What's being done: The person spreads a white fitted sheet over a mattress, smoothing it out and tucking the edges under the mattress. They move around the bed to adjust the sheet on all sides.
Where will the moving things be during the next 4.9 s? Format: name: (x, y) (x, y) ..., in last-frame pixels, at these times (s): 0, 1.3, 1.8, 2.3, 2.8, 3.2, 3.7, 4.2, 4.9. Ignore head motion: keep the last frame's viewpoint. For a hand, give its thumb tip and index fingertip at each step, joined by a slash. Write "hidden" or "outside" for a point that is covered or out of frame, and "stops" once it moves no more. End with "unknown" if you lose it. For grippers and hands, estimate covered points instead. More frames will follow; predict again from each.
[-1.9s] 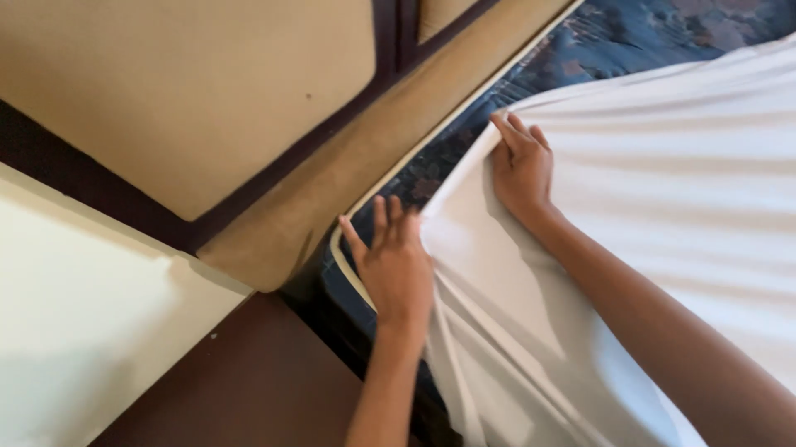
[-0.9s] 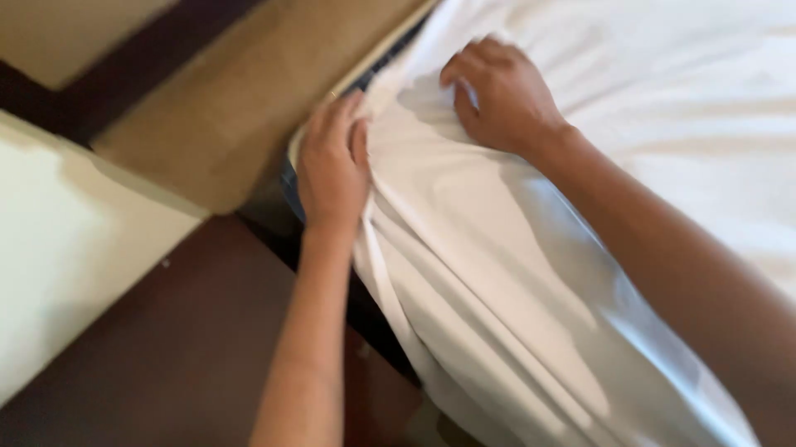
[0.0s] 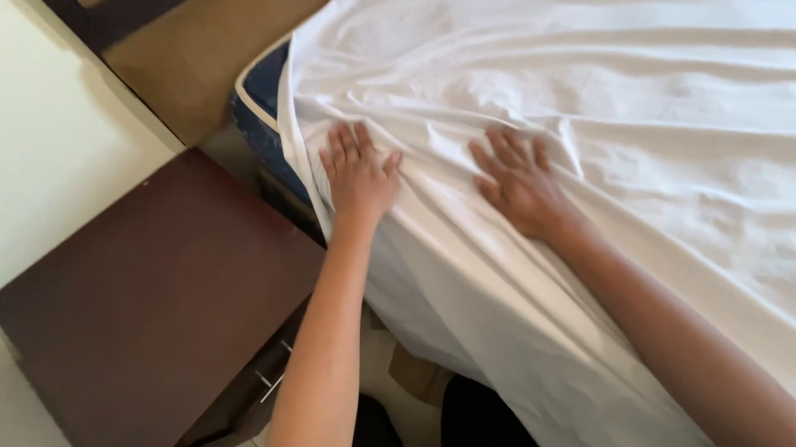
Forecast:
white bed sheet: (634, 161) (631, 78) (600, 77) (619, 69) (619, 64) (621, 66) (555, 87) (556, 84) (591, 53)
left hand: (397, 152)/(358, 122) (422, 126)/(406, 97) (427, 122)/(405, 87) (424, 117)/(405, 86) (423, 116)/(404, 85) (428, 121)/(402, 88) (466, 85)/(446, 42) (478, 83)/(468, 50) (407, 147)/(375, 112)
right hand: (479, 181)/(475, 142) (515, 107)/(518, 73) (516, 102)/(522, 81) (519, 100)/(526, 78) (519, 99)/(525, 76) (519, 102)/(522, 83) (561, 71)/(567, 49) (570, 66)/(592, 46) (429, 146)/(430, 115)

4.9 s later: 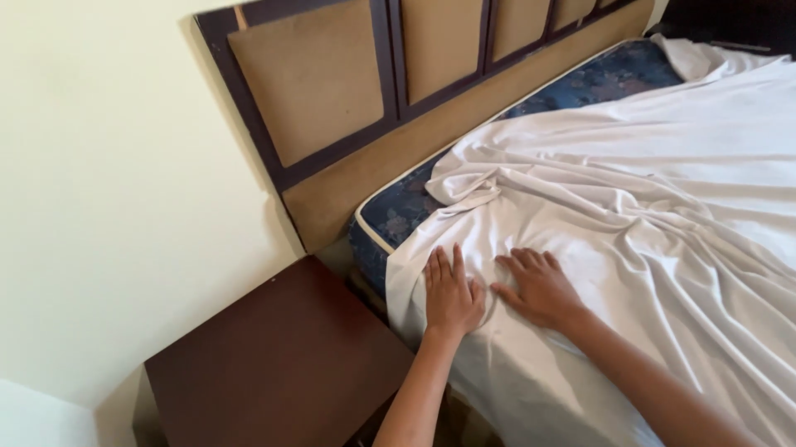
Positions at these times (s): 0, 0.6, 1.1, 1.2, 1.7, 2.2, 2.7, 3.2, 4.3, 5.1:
white bed sheet: (659, 242) (540, 217) (493, 213) (496, 215) (492, 231) (484, 261) (462, 263) (464, 271) (455, 272) (443, 270)
left hand: (475, 279)/(453, 244) (406, 282)/(407, 270) (362, 279)/(348, 259) (372, 279)/(358, 259) (387, 271)/(348, 260) (387, 275)/(343, 266) (367, 269)/(353, 258) (351, 273)/(334, 275) (350, 247)/(350, 247) (373, 257)/(344, 251)
right hand: (495, 285)/(501, 256) (461, 236)/(457, 226) (415, 231)/(412, 230) (427, 211)/(423, 208) (430, 225)/(433, 208) (496, 183)/(505, 173) (467, 197)/(470, 178) (467, 193)/(480, 180) (446, 194)/(451, 195) (445, 206)/(454, 183)

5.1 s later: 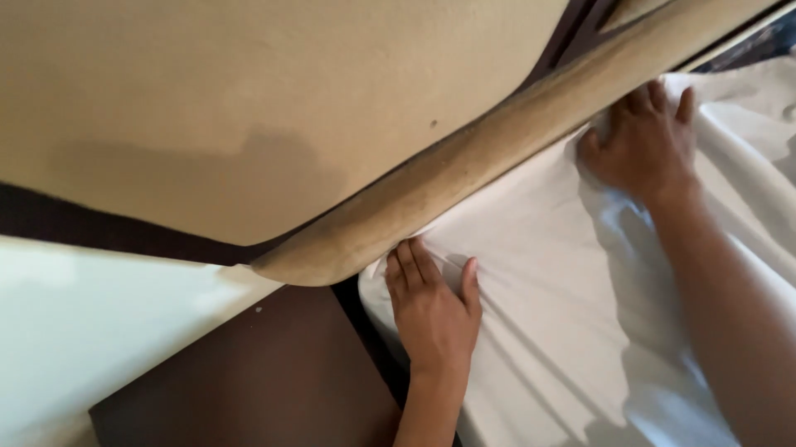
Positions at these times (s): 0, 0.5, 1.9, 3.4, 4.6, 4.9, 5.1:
white bed sheet: (603, 286) (615, 306) outside outside stops
left hand: (471, 260)/(412, 241) (432, 286)/(409, 252) (461, 275)/(386, 251) outside outside outside outside
right hand: (590, 134)/(610, 84) (626, 117)/(635, 94) (619, 247)/(606, 222) outside outside outside outside

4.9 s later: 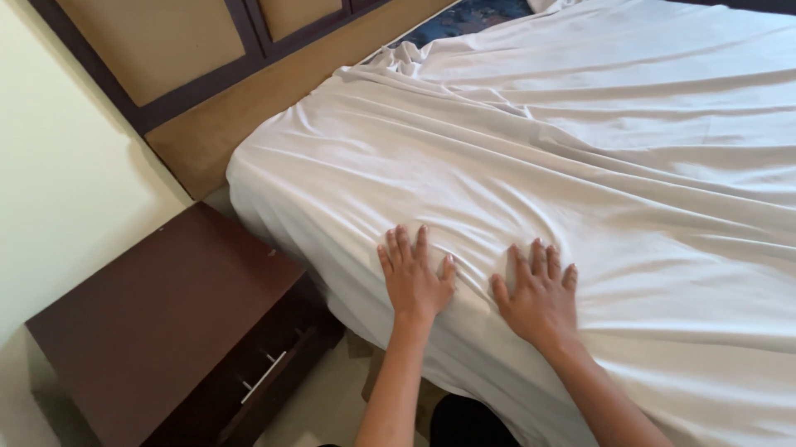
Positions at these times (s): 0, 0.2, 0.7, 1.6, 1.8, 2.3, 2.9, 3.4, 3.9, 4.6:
left hand: (448, 256)/(419, 225) (449, 258)/(413, 224) (435, 227)/(409, 210) (454, 61)/(423, 75) outside outside outside/(768, 39) outside outside outside
right hand: (495, 278)/(519, 245) (486, 280)/(514, 247) (485, 253)/(515, 215) (524, 46)/outside outside outside outside outside outside unknown

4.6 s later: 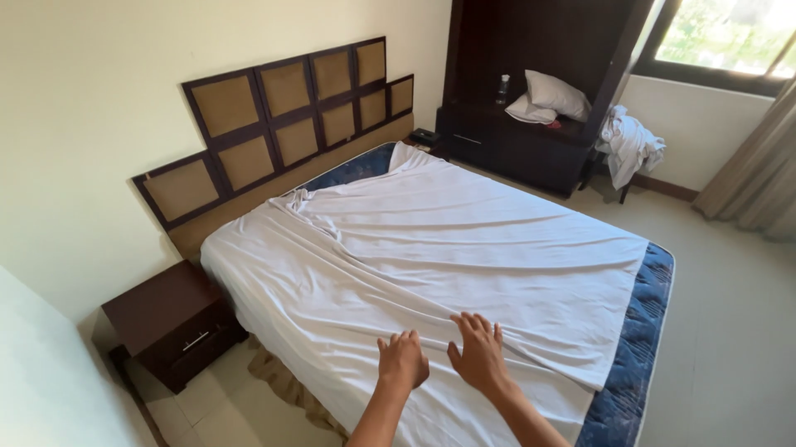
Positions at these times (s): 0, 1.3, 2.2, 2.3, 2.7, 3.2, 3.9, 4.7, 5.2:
white bed sheet: (435, 267) (435, 267) (435, 267) (435, 267) (435, 267) (435, 267) (435, 267) (435, 267) (488, 333)
left hand: (418, 354)/(413, 340) outside outside outside/(608, 443) outside/(630, 438) outside/(632, 444) (642, 423)/(620, 424) outside/(568, 426) outside/(569, 436)
right hand: (453, 345)/(455, 315) (572, 446)/(562, 409) (677, 434)/(661, 399) (690, 429)/(673, 394) (714, 420)/(694, 390) (718, 416)/(698, 385) (652, 368)/(631, 350) (619, 398)/(587, 378) (609, 386)/(586, 375)

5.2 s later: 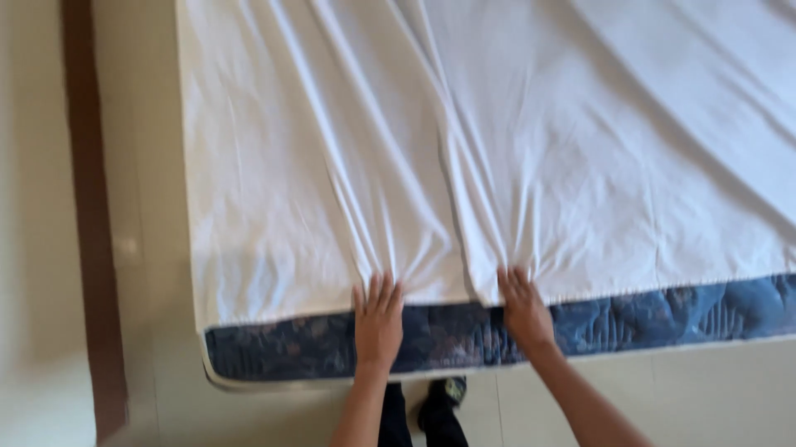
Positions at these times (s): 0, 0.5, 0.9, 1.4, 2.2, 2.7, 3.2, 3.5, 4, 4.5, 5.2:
white bed sheet: (485, 130) (489, 124) (493, 138) (508, 156) (511, 159) (489, 165) (474, 174) (473, 177) (519, 152) (534, 162) (472, 174)
left hand: (400, 304)/(398, 282) (375, 329)/(371, 302) (377, 326)/(370, 303) (482, 309)/(466, 276) (520, 316)/(527, 292) (377, 328)/(391, 305) (399, 319)/(372, 289) (536, 318)/(535, 273) (533, 311)/(544, 283) (520, 301)/(540, 285) (476, 320)/(489, 315)
right hand: (512, 300)/(503, 269) (504, 329)/(495, 294) (450, 357)/(452, 353) (517, 324)/(521, 296) (617, 286)/(621, 271) (488, 315)/(500, 297) (486, 319)/(481, 317) (598, 272)/(629, 244) (599, 274)/(620, 246) (606, 267)/(612, 256) (571, 304)/(575, 317)

